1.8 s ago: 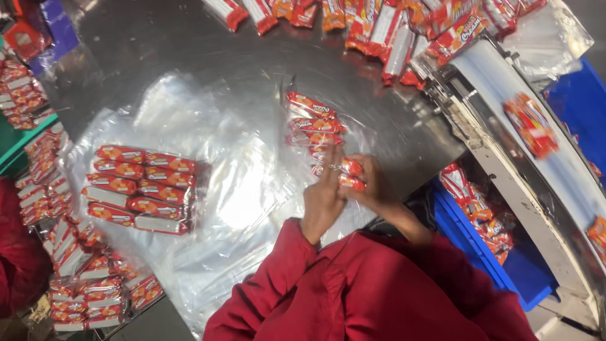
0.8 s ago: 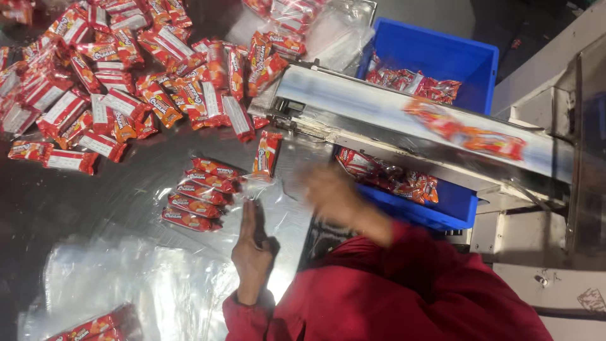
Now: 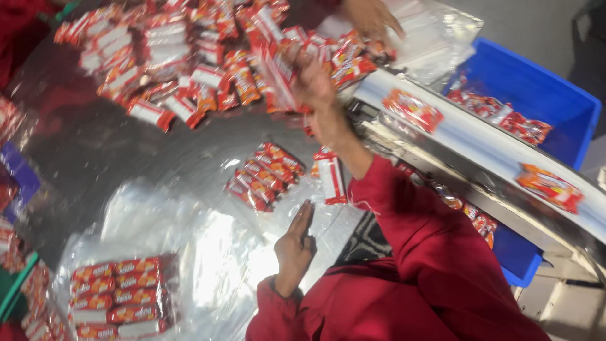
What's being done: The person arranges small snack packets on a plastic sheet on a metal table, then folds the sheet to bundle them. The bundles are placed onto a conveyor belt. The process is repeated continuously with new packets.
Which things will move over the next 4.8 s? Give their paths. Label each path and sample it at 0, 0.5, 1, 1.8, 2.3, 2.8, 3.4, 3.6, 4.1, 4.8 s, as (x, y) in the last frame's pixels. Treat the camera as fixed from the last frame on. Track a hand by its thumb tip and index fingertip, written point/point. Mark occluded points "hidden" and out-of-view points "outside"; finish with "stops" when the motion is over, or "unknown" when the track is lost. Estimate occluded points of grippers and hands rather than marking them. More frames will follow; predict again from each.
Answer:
clear plastic bag of snack packets: (275, 185) (266, 195) (265, 201) (290, 199) (283, 193) (288, 187) (262, 195) (256, 204) (246, 211) (105, 191)
pair of red snack packets: (251, 189) (251, 189) (251, 189) (251, 189) (251, 189) (251, 189) (251, 189) (251, 189) (220, 217) hidden
bunch of three red snack packets: hidden (328, 167) (294, 134) (318, 198) (303, 182) (303, 182) (303, 182) (303, 182) (283, 182) hidden
pair of orange-red snack packets: hidden hidden hidden hidden (335, 79) (394, 90) (315, 207) (314, 210) (280, 214) hidden
left hand: (307, 239)/(309, 203) (308, 240)/(307, 203) (305, 240)/(302, 203) (330, 242)/(335, 207) (308, 220)/(303, 206) (314, 232)/(317, 208) (300, 235)/(279, 205) (297, 235)/(277, 204) (309, 241)/(297, 207) (297, 235)/(291, 230)
right hand: (297, 91)/(293, 67) (327, 193)/(331, 160) (302, 151)/(300, 118) (330, 211)/(331, 190) (362, 95)/(356, 77) (388, 101)/(399, 75) (317, 217)/(327, 196) (313, 220)/(327, 197) (314, 221)/(313, 204) (314, 206)/(306, 177)

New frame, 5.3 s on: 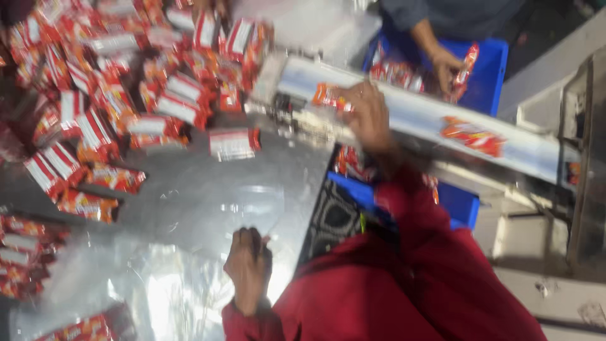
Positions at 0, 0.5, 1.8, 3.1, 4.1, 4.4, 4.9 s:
clear plastic bag for snack packets: (241, 218) (236, 217) (227, 222) (245, 192) (203, 206) (202, 205) (196, 200)
bunch of three red snack packets: (336, 99) (376, 82) (224, 215) (173, 185) stops
pair of red snack packets: hidden hidden hidden (264, 211) (175, 223) stops
bunch of three orange-red snack packets: hidden hidden hidden hidden (278, 76) (290, 77) (275, 211)
left hand: (262, 237)/(257, 235) (253, 231)/(252, 232) (259, 245)/(252, 227) (266, 231)/(247, 206) (249, 241)/(233, 204) (249, 243)/(235, 208) (246, 235)/(222, 207)
right hand: (348, 112)/(344, 85) (364, 102)/(373, 59) (234, 224)/(231, 191) (268, 218)/(266, 189) (289, 85)/(282, 65) (296, 92)/(292, 60) (286, 211)/(258, 187)

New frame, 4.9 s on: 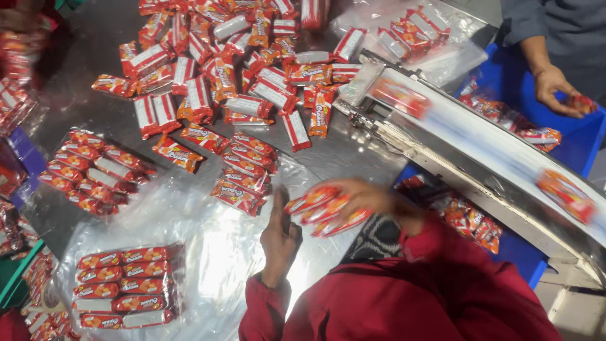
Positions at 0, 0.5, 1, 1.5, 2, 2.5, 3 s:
clear plastic bag for snack packets: (260, 180) (273, 185) (262, 181) (268, 177) (188, 163) stops
bunch of three orange-red snack packets: (327, 209) (296, 174) (296, 174) (296, 174) (296, 174) hidden hidden
pair of orange-red snack packets: hidden hidden (435, 103) (305, 210) (189, 186) hidden hidden
red and white snack packet: (295, 130) (295, 130) (295, 130) (295, 130) (316, 162) (335, 191) (381, 77)
left hand: (294, 225)/(280, 193) (303, 215)/(286, 183) (301, 229)/(304, 203) (301, 228)/(290, 192) (239, 264)/(225, 249) (230, 269)/(223, 257) (224, 259)/(216, 254)
right hand: (336, 212)/(315, 183) (367, 167)/(379, 138) (422, 131)/(439, 103) (312, 225)/(312, 196) (279, 155)/(279, 132) (334, 206)/(329, 188) (378, 92)/(382, 65)

